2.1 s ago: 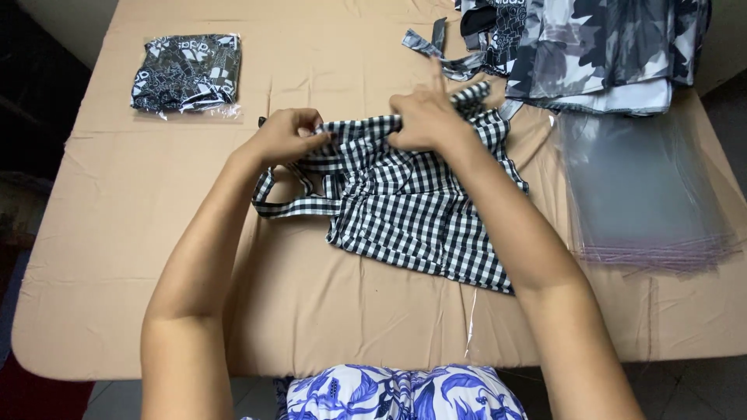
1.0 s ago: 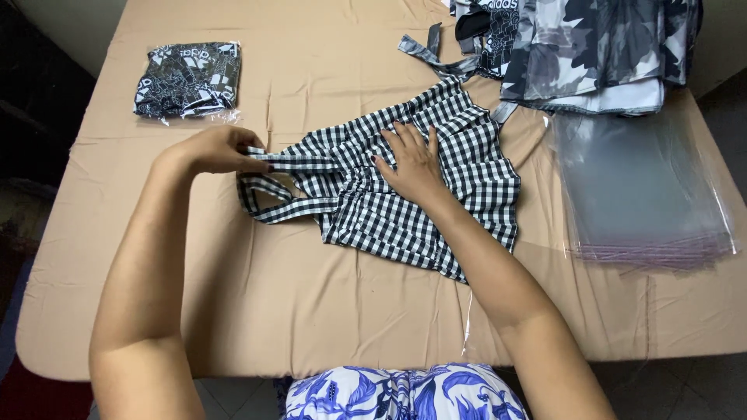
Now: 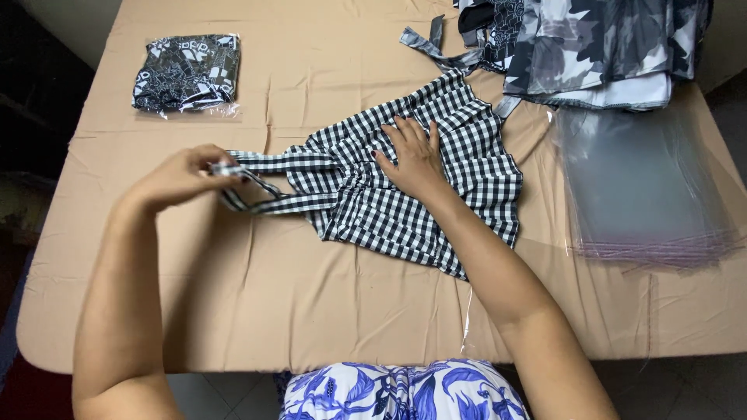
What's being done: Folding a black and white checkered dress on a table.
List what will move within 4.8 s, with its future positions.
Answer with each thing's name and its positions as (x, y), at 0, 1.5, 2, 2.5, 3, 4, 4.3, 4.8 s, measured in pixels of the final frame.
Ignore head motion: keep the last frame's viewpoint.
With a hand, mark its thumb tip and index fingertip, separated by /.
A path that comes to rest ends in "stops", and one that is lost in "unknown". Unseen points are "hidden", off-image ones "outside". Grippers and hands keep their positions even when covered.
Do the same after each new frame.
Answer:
single clear plastic bag: (518, 294) (518, 294) (518, 294) (518, 294) (518, 294) (533, 291) (532, 292) (528, 295)
left hand: (234, 180)/(232, 172) (184, 212)/(187, 216) (320, 136)/(321, 124) (378, 159)/(376, 132) (379, 159)/(376, 132) (379, 159)/(376, 132) (383, 161)/(381, 134) (435, 246)/(442, 212)
right hand: (377, 153)/(383, 126) (375, 154)/(383, 125) (368, 148)/(365, 123) (437, 145)/(439, 120) (513, 232)/(526, 208) (527, 242)/(529, 225) (521, 242)/(527, 236) (516, 263)/(521, 234)

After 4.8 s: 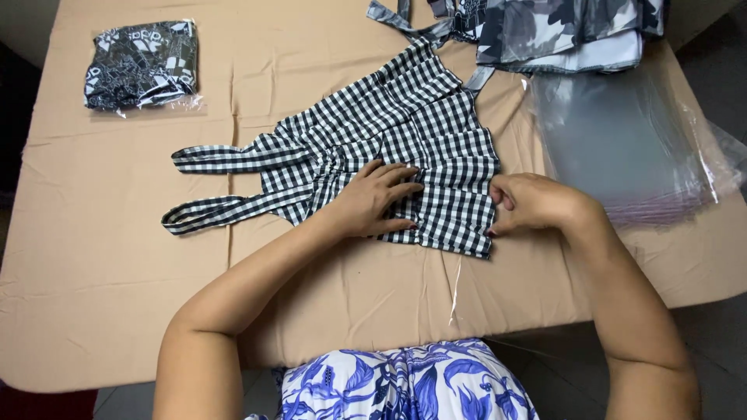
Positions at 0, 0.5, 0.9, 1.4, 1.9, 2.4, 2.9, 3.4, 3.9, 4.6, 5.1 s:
black and white checkered dress: (388, 157) (387, 156) (371, 128) (360, 116) (387, 159) stops
single clear plastic bag: (509, 266) (509, 266) (509, 267) (463, 210) (442, 247) stops
left hand: (415, 226)/(419, 191) (428, 252)/(429, 203) (380, 143)/(387, 129) (356, 136)/(369, 123) (409, 196)/(420, 181) (316, 158)/(319, 137) (194, 180)/(189, 159) (162, 162)/(172, 158) (179, 162)/(183, 159) (157, 159)/(154, 174) (162, 159)/(149, 171)
right hand: (497, 236)/(500, 206) (504, 222)/(503, 216) (491, 190)/(488, 182) (452, 133)/(459, 120) (505, 83)/(512, 63) (358, 168)/(361, 136) (353, 174)/(357, 142) (358, 173)/(362, 132) stops

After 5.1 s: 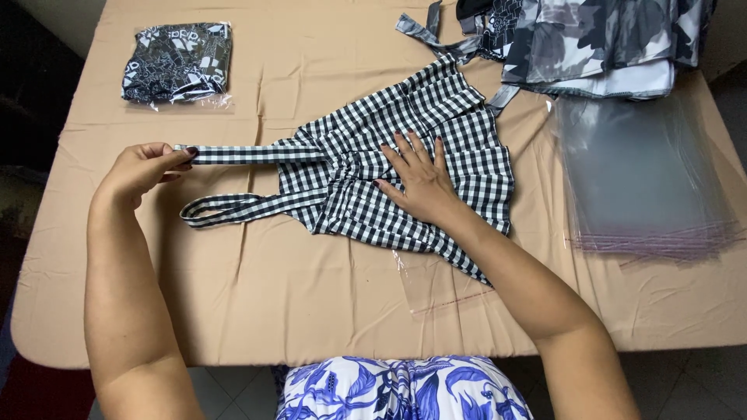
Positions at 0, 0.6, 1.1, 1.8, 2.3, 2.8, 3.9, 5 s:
left hand: (190, 153)/(177, 163) (282, 96)/(287, 100) (409, 157)/(393, 161) (348, 175)/(345, 144) (348, 174)/(328, 131) (334, 151)/(327, 132) (304, 133)/(307, 123) (222, 189)/(221, 191)
right hand: (378, 182)/(383, 145) (378, 182)/(383, 145) (384, 187)/(389, 157) (408, 148)/(430, 120) (424, 145)/(415, 124) (421, 144)/(421, 140) (427, 153)/(424, 126) (425, 150)/(423, 127)

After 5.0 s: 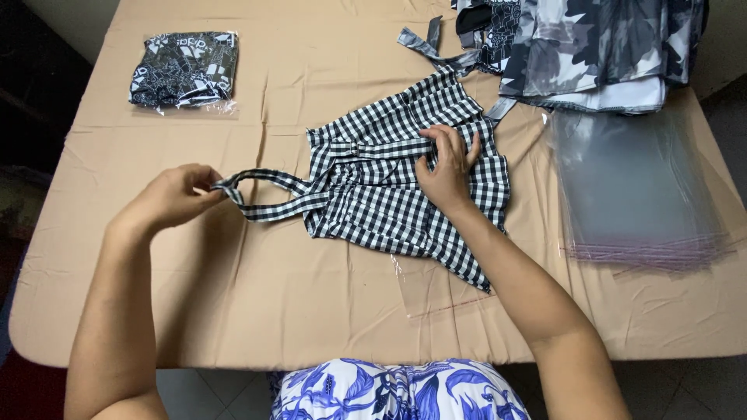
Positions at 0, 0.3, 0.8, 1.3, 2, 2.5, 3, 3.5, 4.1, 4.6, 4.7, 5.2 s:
left hand: (224, 192)/(222, 195) (290, 158)/(294, 158) (409, 170)/(407, 169) (355, 203)/(348, 163) (358, 215)/(347, 170) (358, 214)/(347, 169) (359, 214)/(345, 167) (294, 170)/(317, 148) (353, 174)/(353, 143) (382, 178)/(377, 146) stops
right hand: (424, 158)/(422, 136) (421, 158)/(421, 135) (399, 182)/(405, 148) (412, 174)/(417, 163) (411, 180)/(418, 170) (423, 174)/(421, 164) (427, 170)/(428, 161) (429, 177)/(424, 161) (425, 146)/(428, 131) (369, 165)/(376, 140) (381, 163)/(393, 137) (387, 165)/(402, 134)

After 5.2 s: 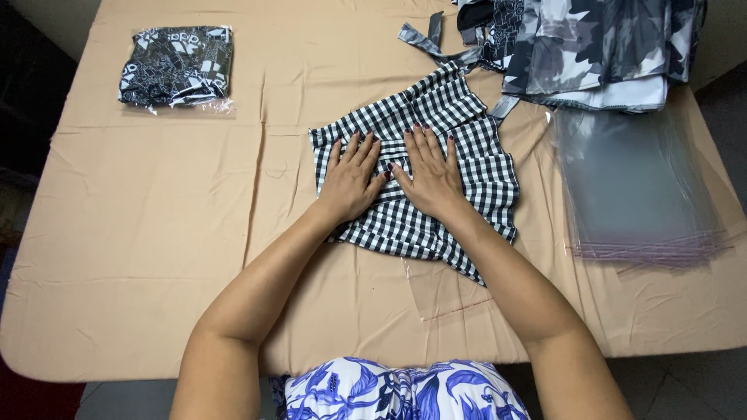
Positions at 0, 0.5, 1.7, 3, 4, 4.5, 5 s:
black and white checkered dress: (421, 176) (422, 176) (423, 177) (420, 175) (422, 168) (419, 156) (416, 154)
left hand: (388, 175)/(379, 142) (387, 175)/(379, 143) (388, 177)/(380, 144) (340, 244)/(351, 223) (348, 219)/(348, 212) (339, 204)/(340, 207) (337, 192)/(339, 191)
right hand: (392, 166)/(406, 134) (391, 166)/(406, 135) (392, 167)/(406, 136) (448, 273)/(444, 238) (456, 246)/(468, 208) (514, 202)/(502, 183) (494, 148)/(496, 150)

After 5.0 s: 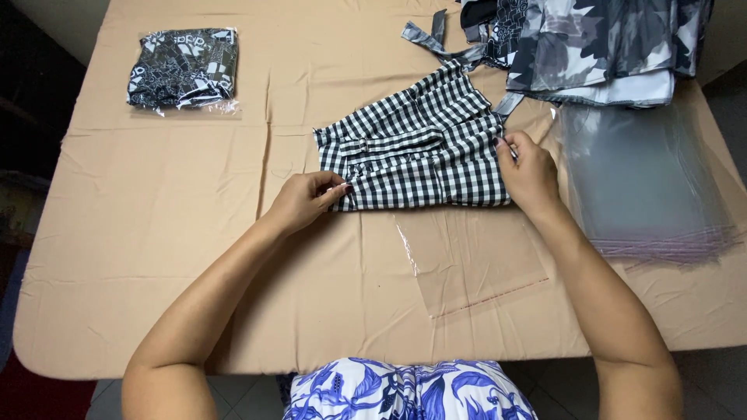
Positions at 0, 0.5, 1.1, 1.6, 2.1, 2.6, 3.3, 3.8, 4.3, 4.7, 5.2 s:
left hand: (342, 190)/(344, 189) (361, 191)/(370, 169) (387, 198)/(397, 172) (384, 197)/(388, 177) (378, 174)/(387, 142) (382, 170)/(378, 145) (376, 166)/(375, 148) (376, 166)/(376, 149) (375, 167)/(374, 152) (367, 157)/(365, 128) (368, 159)/(346, 140)
right hand: (498, 144)/(501, 146) (489, 156)/(498, 158) (477, 151)/(491, 138) (380, 177)/(379, 143) (384, 175)/(383, 147) (386, 172)/(380, 145) (381, 120)/(366, 99) (400, 128)/(397, 130) (404, 156)/(398, 157) stops

